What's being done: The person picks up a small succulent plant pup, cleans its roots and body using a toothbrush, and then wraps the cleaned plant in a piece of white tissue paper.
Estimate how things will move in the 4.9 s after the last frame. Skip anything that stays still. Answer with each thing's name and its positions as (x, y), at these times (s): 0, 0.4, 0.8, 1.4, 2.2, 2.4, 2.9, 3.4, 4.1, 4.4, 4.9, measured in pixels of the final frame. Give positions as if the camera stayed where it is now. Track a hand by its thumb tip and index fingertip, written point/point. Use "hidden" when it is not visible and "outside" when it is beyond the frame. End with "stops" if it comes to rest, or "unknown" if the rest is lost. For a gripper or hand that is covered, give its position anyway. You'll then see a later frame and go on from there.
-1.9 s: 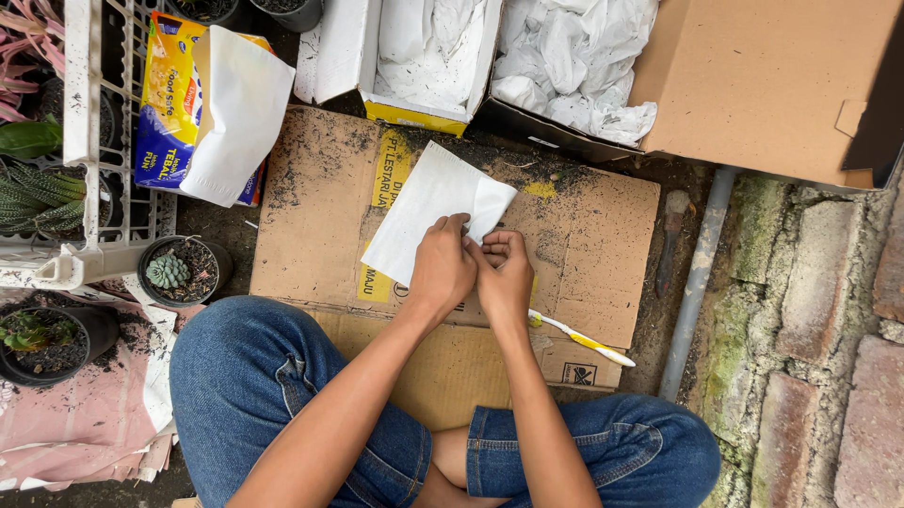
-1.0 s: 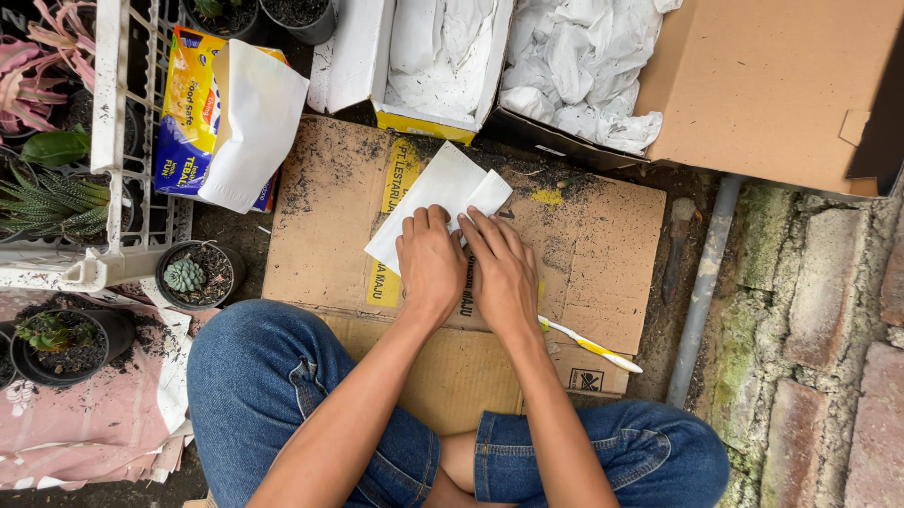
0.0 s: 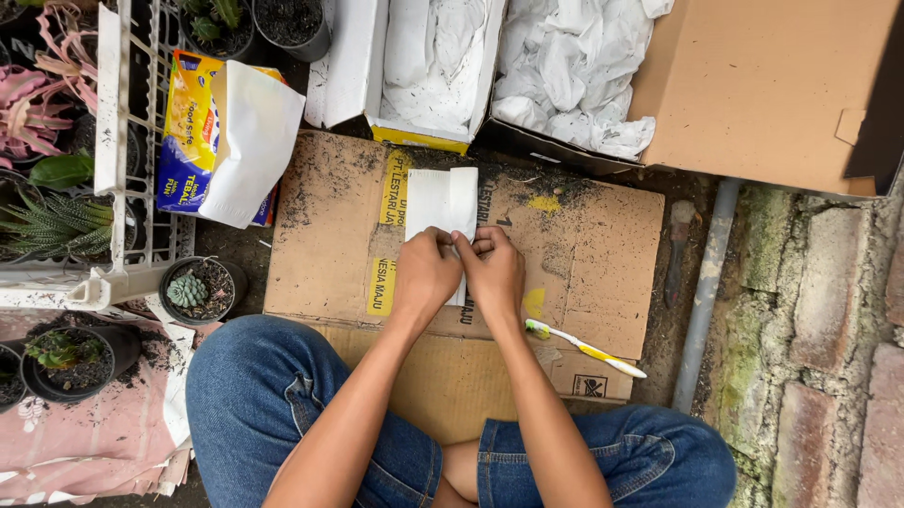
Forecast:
white tissue sheet wrapping a succulent pup: (442, 226) (456, 245) (482, 275) (490, 253) (472, 224) (491, 234) (513, 262) (506, 242) (517, 261) (486, 273) (506, 264)
left hand: (445, 246)/(449, 245) (431, 283)/(434, 255) (429, 191)/(494, 219) (477, 238)/(502, 269) (488, 237)/(500, 222) (495, 255)/(504, 253) (496, 264)/(510, 239) (488, 261)/(490, 232) (496, 284)/(509, 254) (488, 280)/(497, 259) (488, 280)/(500, 256)
right hand: (456, 234)/(469, 240) (473, 245)/(488, 246) (521, 276)/(507, 245) (507, 267)/(529, 264) (500, 269)/(519, 230) (498, 280)/(502, 249) (497, 288)/(517, 302) (505, 286)/(511, 262) (504, 251)/(506, 230) (502, 274)/(483, 239) (509, 259)/(508, 255)

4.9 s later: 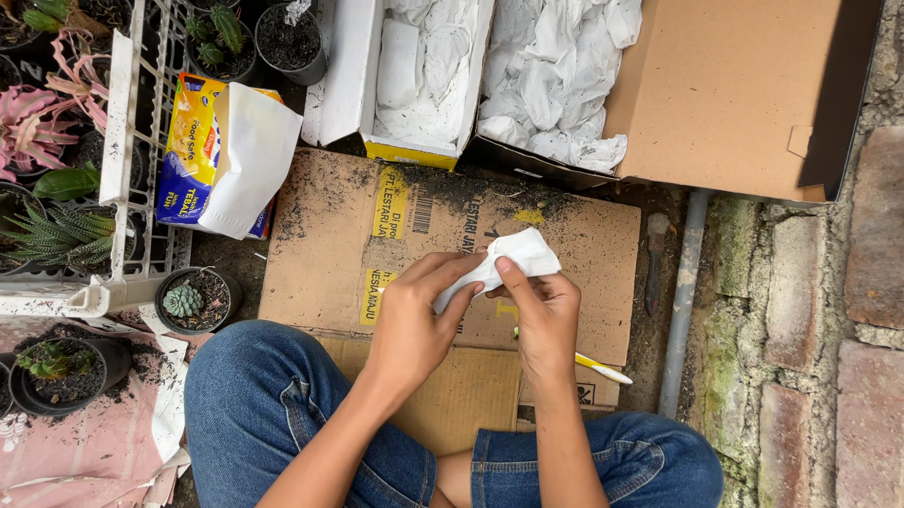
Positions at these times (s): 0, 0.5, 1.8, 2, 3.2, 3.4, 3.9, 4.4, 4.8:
white tissue sheet wrapping a succulent pup: (496, 267) (500, 287) (511, 302) (506, 287) (493, 297) (481, 304) (465, 325) (461, 303) (469, 271)
left hand: (479, 280)/(490, 258) (482, 284)/(487, 272) (502, 315)/(511, 293) (497, 303)/(500, 279) (498, 308)/(505, 280) (491, 306)/(499, 283) (478, 266)/(499, 277) (461, 261)/(467, 247) (459, 225)/(464, 213)
right hand: (498, 263)/(497, 261) (525, 261)/(515, 247) (533, 253)/(520, 235) (530, 251)/(559, 254) (528, 269)/(529, 246) (514, 283)/(506, 264) (516, 277)/(484, 268) (490, 299)/(457, 262) (465, 316)/(451, 285)

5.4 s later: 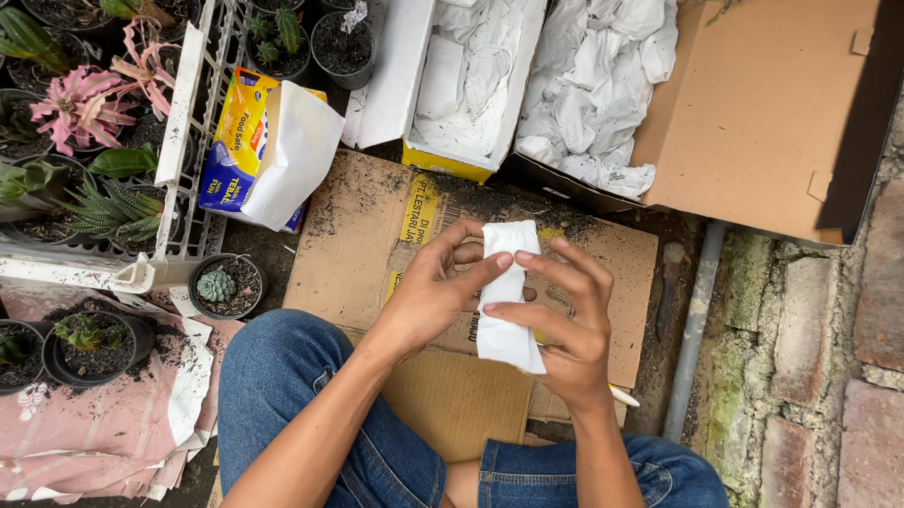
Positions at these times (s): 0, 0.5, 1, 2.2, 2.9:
white tissue sheet wrapping a succulent pup: (508, 292) (516, 269) (518, 268) (520, 261) (501, 265)
left hand: (503, 259)/(504, 241) (505, 279)/(510, 241) (521, 305)/(512, 241) (504, 306)/(511, 250) (498, 281)/(506, 235)
right hand: (483, 345)/(492, 310) (505, 306)/(545, 258) (520, 306)/(549, 239) (558, 283)/(571, 220) (524, 292)/(559, 226)

